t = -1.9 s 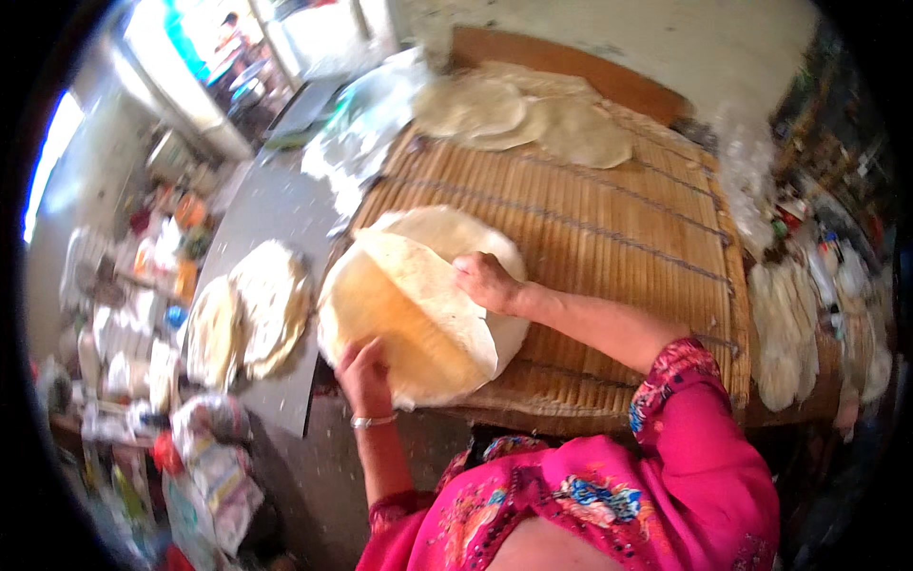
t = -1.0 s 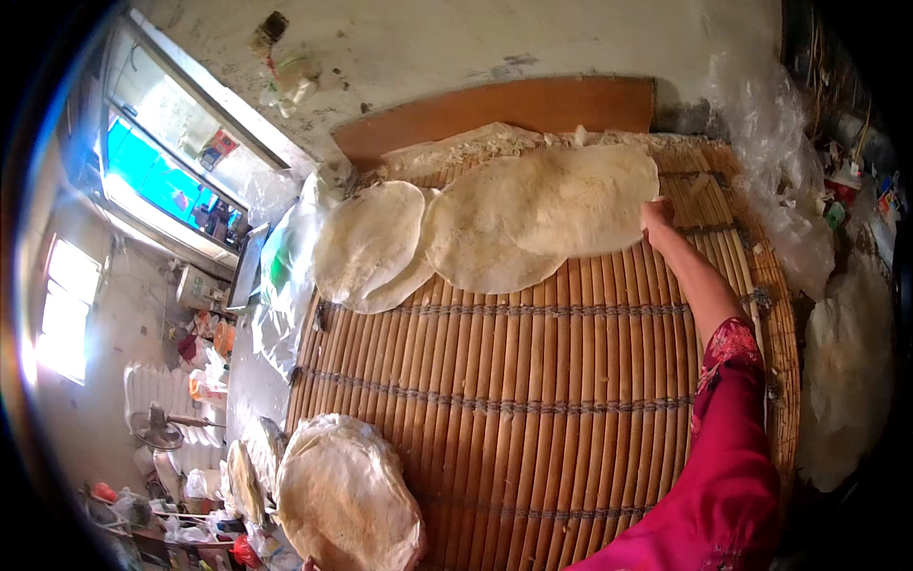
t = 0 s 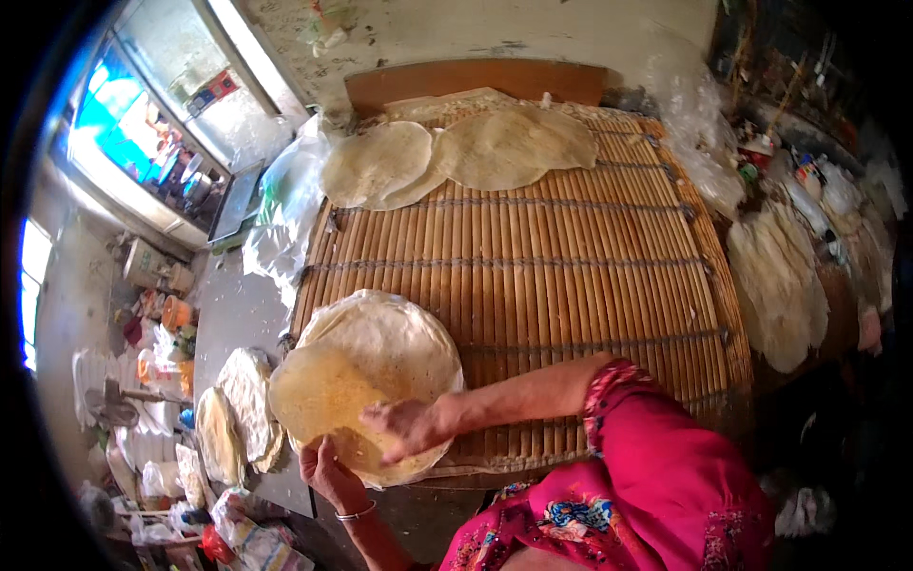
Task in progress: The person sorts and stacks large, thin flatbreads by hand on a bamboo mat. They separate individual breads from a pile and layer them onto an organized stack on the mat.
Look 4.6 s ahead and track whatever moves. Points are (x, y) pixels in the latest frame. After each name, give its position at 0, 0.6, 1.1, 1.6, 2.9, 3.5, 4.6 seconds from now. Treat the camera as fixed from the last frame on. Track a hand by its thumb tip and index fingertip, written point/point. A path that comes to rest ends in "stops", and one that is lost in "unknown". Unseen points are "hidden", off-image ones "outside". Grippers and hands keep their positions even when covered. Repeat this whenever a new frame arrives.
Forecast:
thin round flatbread: (357, 393) (398, 262) (610, 124) (619, 145) (605, 139) stops
thin round flatbread: hidden hidden hidden hidden (373, 382) (373, 382) (341, 393)
left hand: (326, 442)/(323, 435) (384, 387)/(377, 380) (437, 420)/(432, 418) (438, 385)/(435, 383) (377, 461)/(362, 451) (356, 481)/(347, 472) (340, 441)/(337, 429)
right hand: (386, 463)/(367, 415) (452, 210)/(462, 222) (644, 149)/(638, 152) (639, 163)/(646, 162) (569, 309)/(569, 310) (391, 475)/(371, 451) (377, 422)/(382, 410)

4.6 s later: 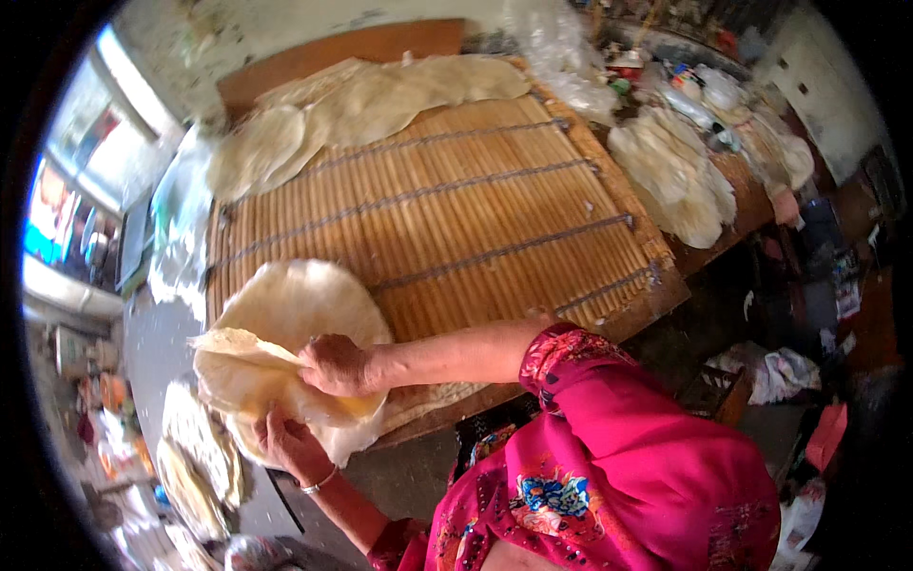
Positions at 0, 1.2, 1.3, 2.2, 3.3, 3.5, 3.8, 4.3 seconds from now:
thin round flatbread: (271, 368) (487, 123) (495, 86) (554, 80) stops
thin round flatbread: hidden (486, 302) (487, 302) (475, 310) (524, 246) (526, 237) (529, 225) (289, 186)
thin round flatbread: hidden hidden hidden hidden hidden hidden (514, 306) (508, 280)
left hand: (283, 416)/(275, 402) (517, 356)/(514, 354) (517, 342)/(513, 342) (491, 304)/(480, 311) (502, 309)/(505, 300) (506, 301)/(502, 296) (491, 346)/(485, 340) (503, 348)/(503, 339)
right hand: (309, 377)/(312, 364) (524, 69)/(521, 68) (538, 50)/(538, 50) (587, 85)/(595, 77) (537, 303)/(524, 283) (539, 279)/(547, 278) (530, 224)/(539, 226) (221, 131)/(233, 126)

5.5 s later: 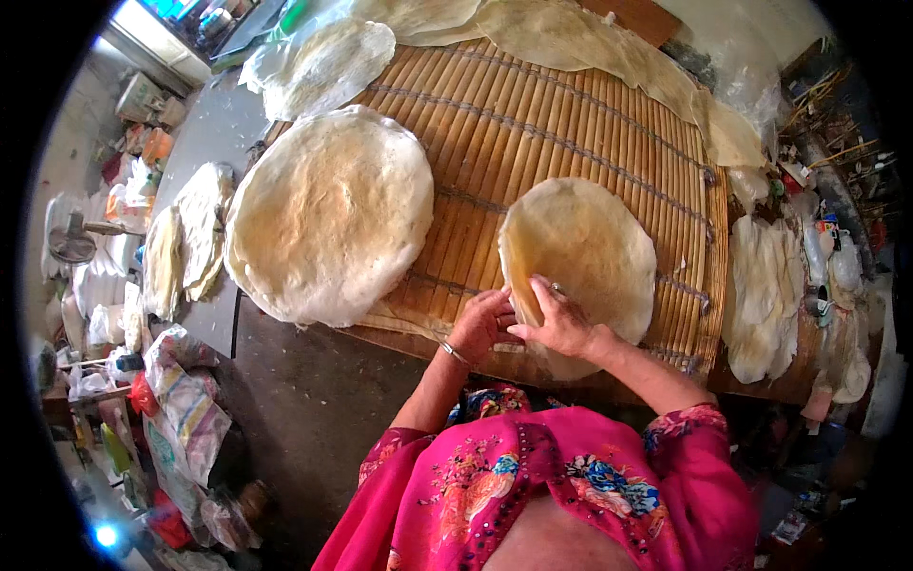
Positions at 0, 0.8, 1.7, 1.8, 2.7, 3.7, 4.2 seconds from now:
thin round flatbread: (578, 271) (582, 262) outside (398, 13) (415, 84) stops
thin round flatbread: hidden (540, 307) (561, 265) (563, 268) (561, 250) (599, 270) (593, 268)
left hand: (503, 289)/(518, 296) (525, 296)/(521, 291) (524, 312)/(523, 315) (526, 317)/(527, 320) (507, 279)/(529, 278) (535, 280)/(548, 277) (533, 283)/(533, 288)
right hand: (519, 328)/(534, 277) (594, 272)/(598, 287) outside outside (524, 337)/(535, 286) (618, 344)/(624, 356) (612, 284)/(610, 286)

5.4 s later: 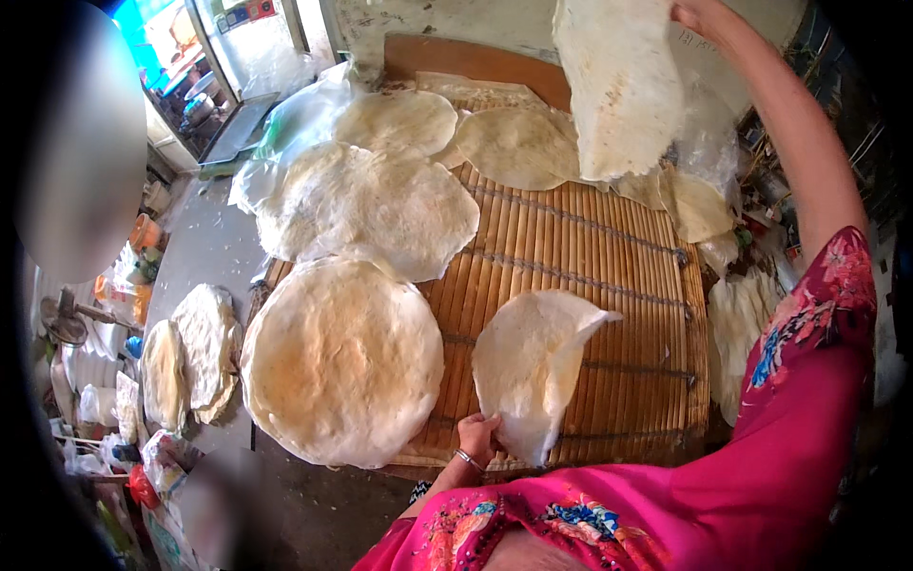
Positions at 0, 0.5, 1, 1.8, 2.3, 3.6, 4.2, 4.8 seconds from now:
thin round flatbread: (621, 83) (500, 163) (488, 181) stops
thin round flatbread: (535, 371) (546, 373) (550, 373) (492, 209) (575, 225) (573, 215) stops
left hand: (499, 416)/(498, 420) (496, 416)/(496, 422) (506, 407)/(508, 410) (609, 157)/(604, 160) (622, 305)/(628, 281) (285, 431)/(289, 420) (282, 427)/(277, 411) (268, 425)/(278, 413)
right hand: outside (580, 132)/(579, 137) (606, 360)/(608, 356) (646, 416)/(654, 406) (645, 426)/(650, 417) (355, 438)/(343, 424) (307, 444)/(296, 400) (327, 435)/(330, 403)

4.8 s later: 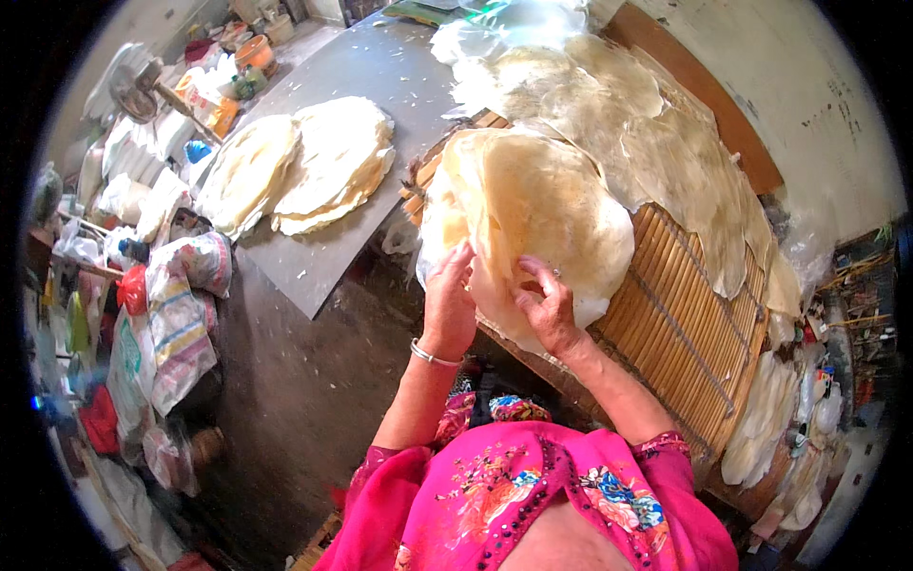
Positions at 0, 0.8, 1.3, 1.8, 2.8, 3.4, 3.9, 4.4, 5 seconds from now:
thin round flatbread: (542, 228) (532, 225) (678, 181) (765, 259) (735, 273) (721, 264) stops
thin round flatbread: hidden hidden (537, 233) (537, 233) (537, 233) (537, 233) (549, 221) (583, 216) (765, 191)
left hand: (462, 249)/(478, 243) (480, 283)/(477, 257) (424, 284)/(432, 268) (430, 269)/(434, 260) (474, 252)/(474, 241) (451, 277)/(452, 259) (548, 287)/(552, 267) (572, 279)/(564, 245) (431, 284)/(438, 277)
right hand: (510, 292)/(524, 262) (529, 295)/(543, 278) (744, 212)/(734, 217) (782, 301)/(777, 299) (725, 298)/(730, 296) (695, 268)/(698, 263) (580, 326)/(601, 275) (598, 285)/(600, 270) (802, 247)/(798, 251)

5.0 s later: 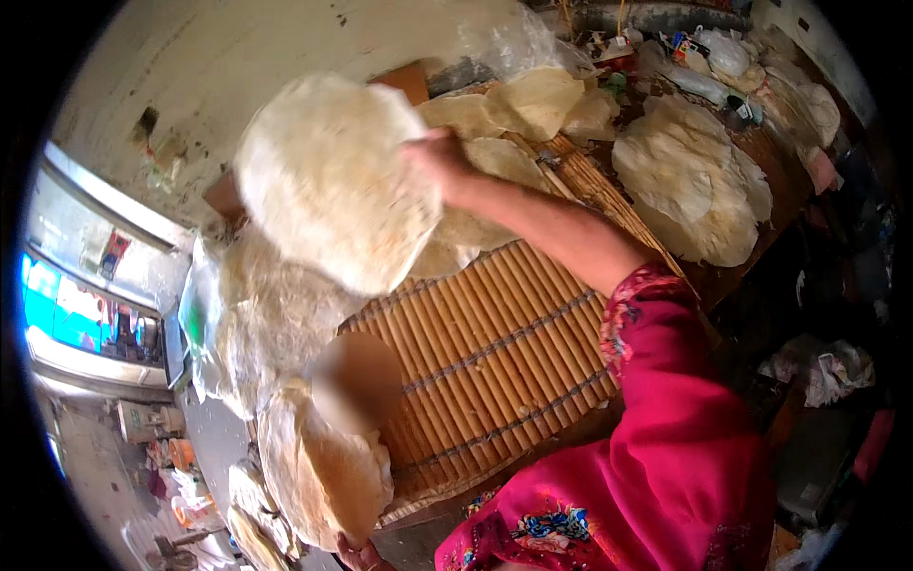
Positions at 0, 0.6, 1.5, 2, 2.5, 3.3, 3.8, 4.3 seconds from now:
thin round flatbread: (338, 183) (553, 161) (542, 152) stops
stack of round flatbreads: (322, 464) (322, 464) (320, 471) (316, 474) (317, 468) (318, 461) (309, 474) (392, 487)
left hand: (337, 532)/(337, 523) (334, 514)/(339, 500) (350, 527)/(332, 528) (326, 526)/(316, 526) (316, 515)/(316, 518) (324, 505)/(319, 507) (309, 509)/(308, 515) (436, 530)/(428, 531)
right hand: (398, 155)/(404, 163) (609, 195)/(611, 201) (402, 452)/(378, 439) (329, 481)/(330, 475) (322, 468)/(322, 464) (332, 468)/(331, 461) (322, 479)/(324, 473) (429, 481)/(430, 473)

